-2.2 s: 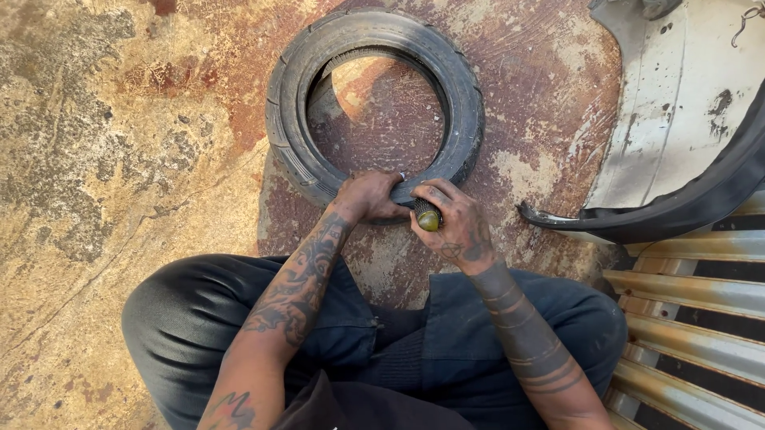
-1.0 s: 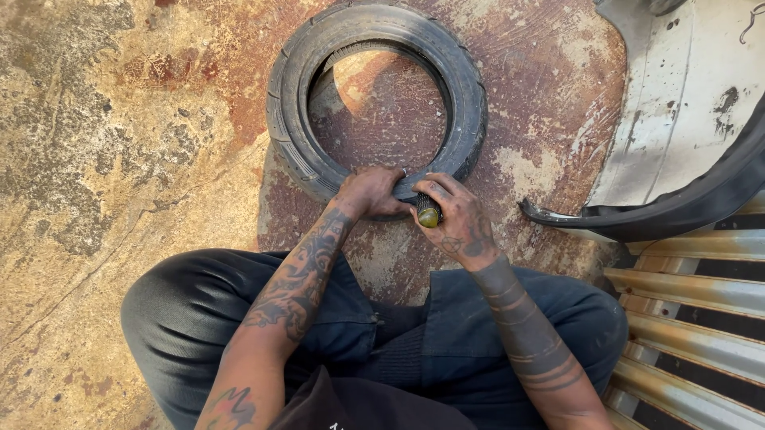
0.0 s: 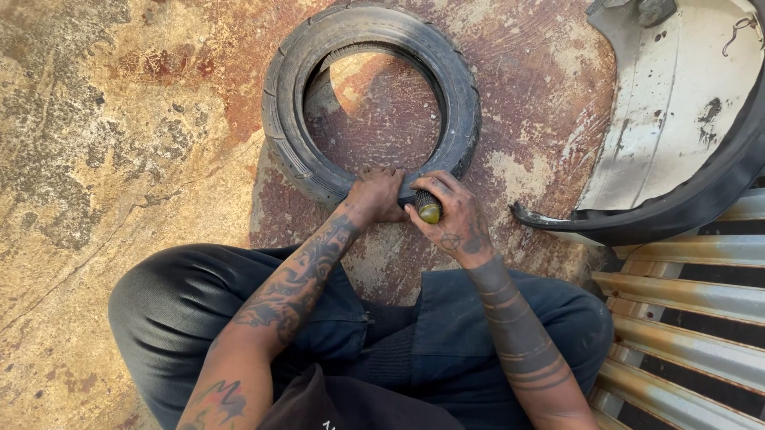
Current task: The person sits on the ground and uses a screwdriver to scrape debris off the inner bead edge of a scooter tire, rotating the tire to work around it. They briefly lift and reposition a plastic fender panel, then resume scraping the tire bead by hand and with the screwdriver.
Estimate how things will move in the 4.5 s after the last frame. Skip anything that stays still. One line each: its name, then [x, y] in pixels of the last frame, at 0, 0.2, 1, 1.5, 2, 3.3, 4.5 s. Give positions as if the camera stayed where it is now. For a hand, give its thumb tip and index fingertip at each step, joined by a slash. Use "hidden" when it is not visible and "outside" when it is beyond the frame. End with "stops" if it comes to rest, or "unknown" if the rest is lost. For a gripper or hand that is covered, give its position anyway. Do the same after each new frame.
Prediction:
black scooter tire: [372, 107] [374, 109] [377, 110] [377, 111] [374, 108] [299, 27] [245, 7]
yellow and black screwdriver: [427, 207] [429, 206] [429, 204] [439, 205] [454, 198] [561, 172] [533, 169]
left hand: [407, 213]/[396, 179] [405, 214]/[401, 175] [411, 215]/[406, 177] [417, 198]/[404, 181] [421, 200]/[404, 178] [310, 72]/outside [276, 68]/outside
right hand: [412, 207]/[414, 188] [414, 206]/[415, 188] [416, 206]/[415, 186] [419, 202]/[422, 189] [433, 197]/[437, 183] [528, 168]/[548, 149] [504, 170]/[521, 150]

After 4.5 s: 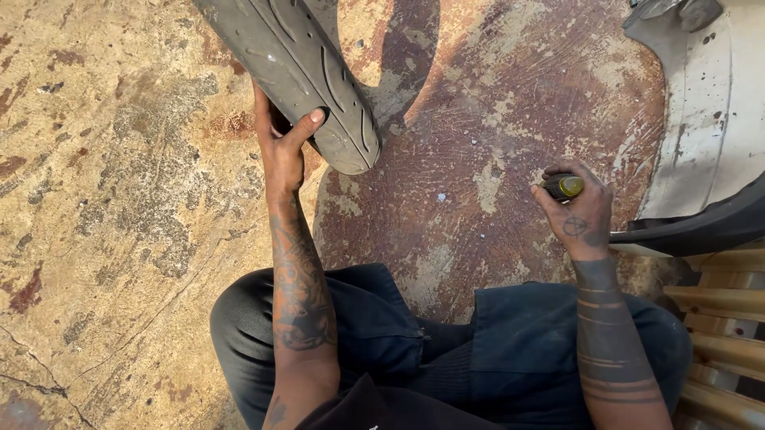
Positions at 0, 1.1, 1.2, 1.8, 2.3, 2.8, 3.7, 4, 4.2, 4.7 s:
black scooter tire: [296, 74] [370, 84] [370, 84] [380, 82] [417, 123] [423, 129] stops
yellow and black screwdriver: [563, 186] [563, 187] [565, 187] [561, 188] [564, 186] [556, 190] [551, 191] [548, 192] stops
left hand: [321, 118]/[268, 68] [386, 121]/[340, 82] [383, 120]/[335, 82] [385, 126]/[348, 89] [459, 203]/[446, 162] [439, 220]/[434, 184] [440, 246]/[435, 244] [441, 246]/[433, 246] stops
right hand: [534, 189]/[549, 169] [533, 190]/[551, 170] [535, 190]/[552, 171] [530, 190]/[546, 171] [531, 182]/[549, 171] [528, 186]/[543, 174] [522, 192]/[535, 179] stops

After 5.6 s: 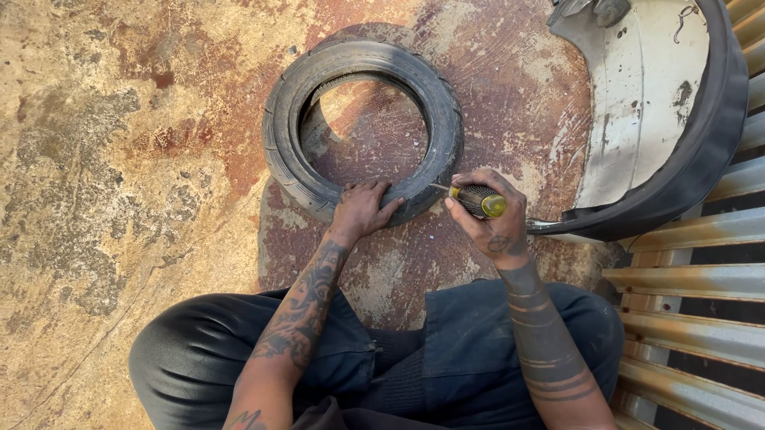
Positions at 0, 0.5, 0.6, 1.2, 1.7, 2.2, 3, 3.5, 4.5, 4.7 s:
black scooter tire: [363, 131] [363, 129] [364, 129] [363, 129] [358, 119] [342, 132] [342, 132] [352, 131] [345, 136] [343, 135]
yellow and black screwdriver: [473, 199] [448, 205] [445, 198] [451, 208] [495, 143] [497, 164] [481, 152] [463, 177] [711, 185] [440, 190]
left hand: [401, 201]/[389, 186] [405, 212]/[390, 187] [404, 211]/[389, 187] [403, 224]/[385, 183] [398, 202]/[376, 170] [340, 140]/[328, 154] [324, 128]/[324, 151] [339, 127]/[339, 155] [343, 148]/[345, 172] [360, 148]/[351, 163]
right hand: [444, 198]/[455, 186] [423, 205]/[430, 192] [415, 200]/[426, 188] [410, 197]/[412, 193] [468, 165]/[460, 201] [478, 190]/[465, 207] [462, 179]/[464, 198] [437, 201]/[439, 224] [611, 174]/[573, 202] [419, 222]/[426, 249]

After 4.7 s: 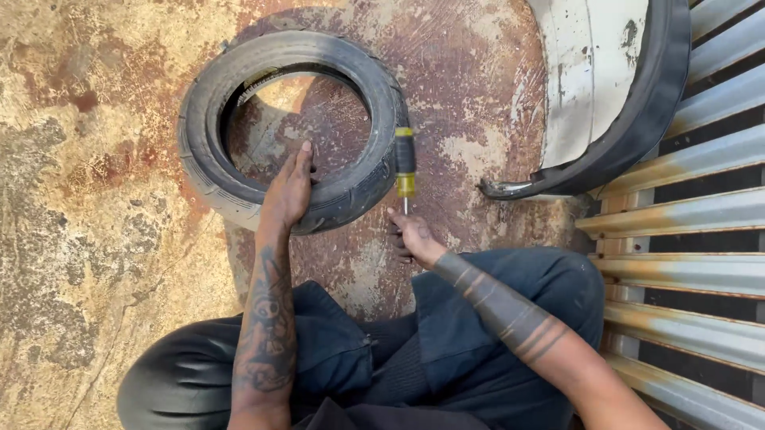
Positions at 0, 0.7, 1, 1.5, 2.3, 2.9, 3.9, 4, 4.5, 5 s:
black scooter tire: [293, 131] [299, 129] [300, 122] [308, 125] [307, 131] [298, 118] [296, 137] stops
yellow and black screwdriver: [405, 171] [516, 104] [483, 124] [452, 99] [450, 108] [457, 106] [436, 120] [442, 120] [424, 128] [450, 111]
left hand: [314, 142]/[309, 156] [364, 173]/[355, 163] [370, 177]/[363, 155] [371, 171]/[362, 152] [371, 171]/[362, 153] [369, 180]/[362, 164] [363, 191]/[356, 178] stops
right hand: [389, 207]/[400, 233] [450, 97]/[435, 105] [424, 107]/[410, 115] [420, 107]/[419, 135] [421, 108]/[418, 124] [413, 121]/[413, 144] [402, 137]/[403, 158] [404, 133]/[404, 153] [388, 147]/[393, 169] [409, 126]/[410, 148]

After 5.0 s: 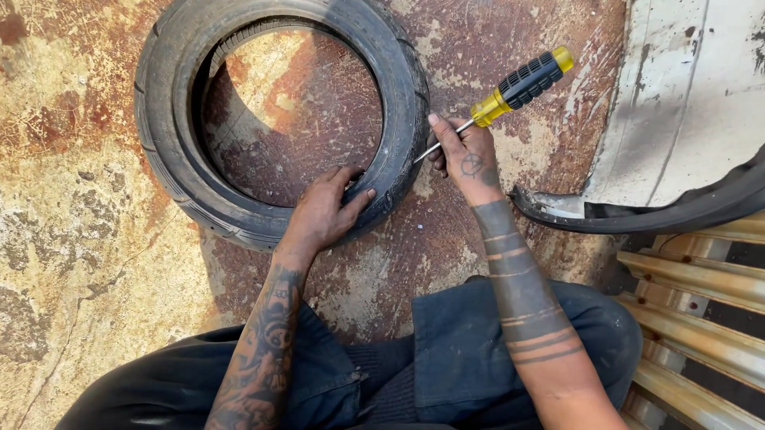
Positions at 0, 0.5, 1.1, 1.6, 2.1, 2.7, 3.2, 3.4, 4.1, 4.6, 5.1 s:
yellow and black screwdriver: [500, 102] [491, 108] [450, 117] [502, 107] [497, 107] [497, 113] [488, 113] [475, 115] [469, 137] [499, 115] [484, 106]
right hand: [437, 115]/[434, 145] [427, 122]/[427, 149] [401, 144]/[407, 172] [436, 116]/[431, 145] [430, 117]/[427, 144] [432, 119]/[424, 147] [423, 124]/[417, 153] [413, 133]/[409, 163] [399, 152]/[397, 178] [424, 118]/[419, 144] [417, 125]/[414, 151]

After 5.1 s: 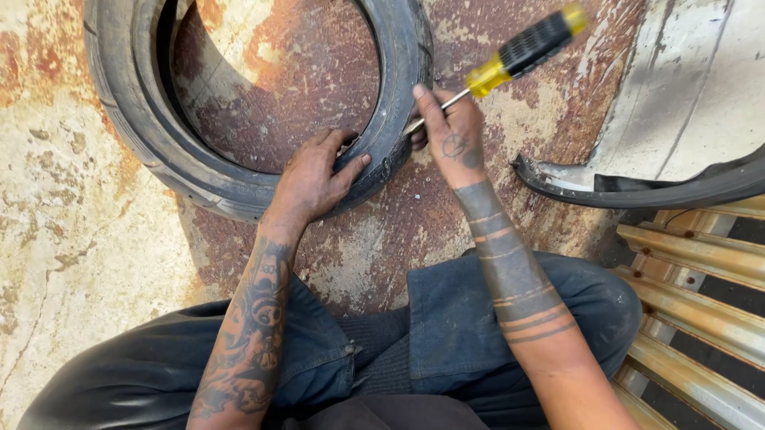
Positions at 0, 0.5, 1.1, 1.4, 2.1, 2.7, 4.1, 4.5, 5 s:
black scooter tire: [259, 81] [262, 81] [259, 81] [259, 79] [260, 80] [250, 72] [201, 355] [274, 99] [258, 69]
yellow and black screwdriver: [497, 69] [503, 67] [521, 73] [525, 68] [547, 68] [505, 44] [391, 377] [532, 211] [474, 150]
left hand: [362, 162]/[352, 140] [365, 157]/[352, 133] [361, 157]/[350, 135] [362, 157]/[350, 133] [362, 156]/[350, 132] [360, 159]/[353, 118] [304, 364]/[307, 329] [381, 191]/[371, 109] [384, 191]/[366, 114]
right hand: [421, 90]/[417, 120] [418, 89]/[421, 106] [434, 81]/[431, 94] [436, 89]/[437, 80] [451, 80]/[450, 72] [413, 94]/[416, 90] outside/[390, 393] [516, 159]/[505, 188] [449, 136]/[437, 133]

